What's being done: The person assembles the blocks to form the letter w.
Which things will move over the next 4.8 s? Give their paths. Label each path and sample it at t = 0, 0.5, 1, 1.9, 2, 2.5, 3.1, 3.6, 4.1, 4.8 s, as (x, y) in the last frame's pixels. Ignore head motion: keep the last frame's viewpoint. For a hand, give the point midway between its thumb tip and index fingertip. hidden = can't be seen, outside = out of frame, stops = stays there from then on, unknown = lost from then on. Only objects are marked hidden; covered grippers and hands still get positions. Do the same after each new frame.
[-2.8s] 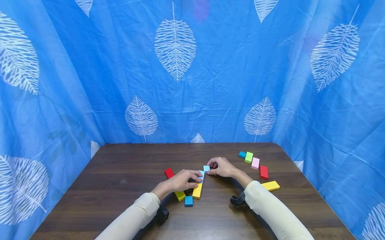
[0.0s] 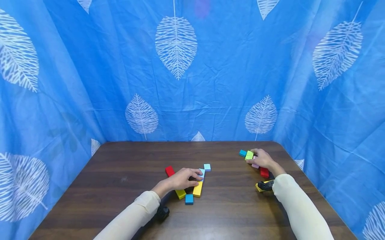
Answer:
lime green block: (249, 156) (250, 155) (245, 154) (230, 163) (227, 165) (220, 174) (216, 176) stops
right hand: (251, 157) (251, 157) (246, 156) (230, 164) (228, 166) (220, 175) (216, 177) (218, 177) stops

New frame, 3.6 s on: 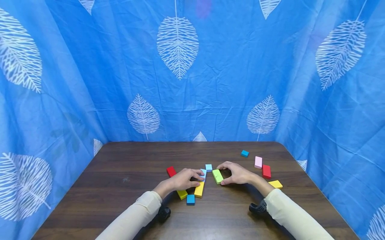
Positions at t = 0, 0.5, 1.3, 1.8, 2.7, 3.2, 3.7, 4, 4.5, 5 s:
pink block: (258, 162) (258, 162) (258, 162) (258, 162) (258, 162) (258, 162) (258, 163) (258, 163) (255, 162) (247, 165)
right hand: (220, 177) (220, 176) (220, 174) (231, 167) (253, 161) (258, 161) (259, 164) (260, 164) (257, 163) (248, 165)

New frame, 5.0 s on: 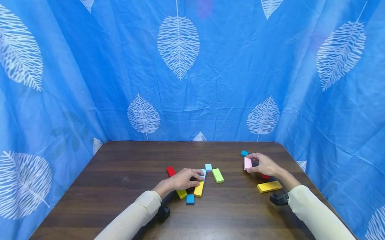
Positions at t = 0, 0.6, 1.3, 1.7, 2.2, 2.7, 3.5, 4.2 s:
pink block: (248, 163) (235, 173) (228, 188) (227, 192) (225, 190) stops
right hand: (248, 165) (236, 174) (227, 190) (226, 192) (229, 192) (227, 190) (227, 190) (229, 184)

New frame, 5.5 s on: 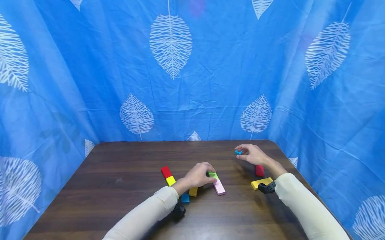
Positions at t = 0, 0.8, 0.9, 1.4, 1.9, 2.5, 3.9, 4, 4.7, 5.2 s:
teal square block: (238, 153) (238, 153) (238, 153) (237, 152) (239, 155) (234, 161) (227, 182) (227, 183) (229, 196) (228, 197)
right hand: (238, 154) (241, 153) (241, 153) (240, 154) (241, 157) (235, 163) (228, 185) (228, 187) (230, 198) (230, 198)

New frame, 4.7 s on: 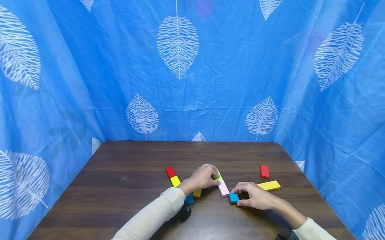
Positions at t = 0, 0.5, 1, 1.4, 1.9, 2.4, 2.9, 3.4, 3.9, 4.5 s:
long yellow block: (269, 186) (269, 186) (269, 186) (269, 186) (269, 186) (269, 186) (269, 186) (269, 189) (263, 188) (247, 187)
right hand: (235, 200) (235, 200) (236, 200) (238, 194) (250, 187) (264, 186) (271, 186) (270, 188) (265, 186) (249, 186)

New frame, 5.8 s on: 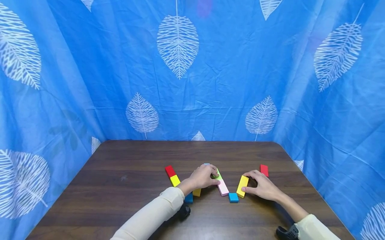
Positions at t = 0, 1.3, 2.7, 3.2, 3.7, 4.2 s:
red block: (264, 170) (264, 170) (255, 169) (248, 169) (245, 169) hidden
right hand: (244, 183) (253, 173) (257, 170) (249, 171) (248, 170) unknown

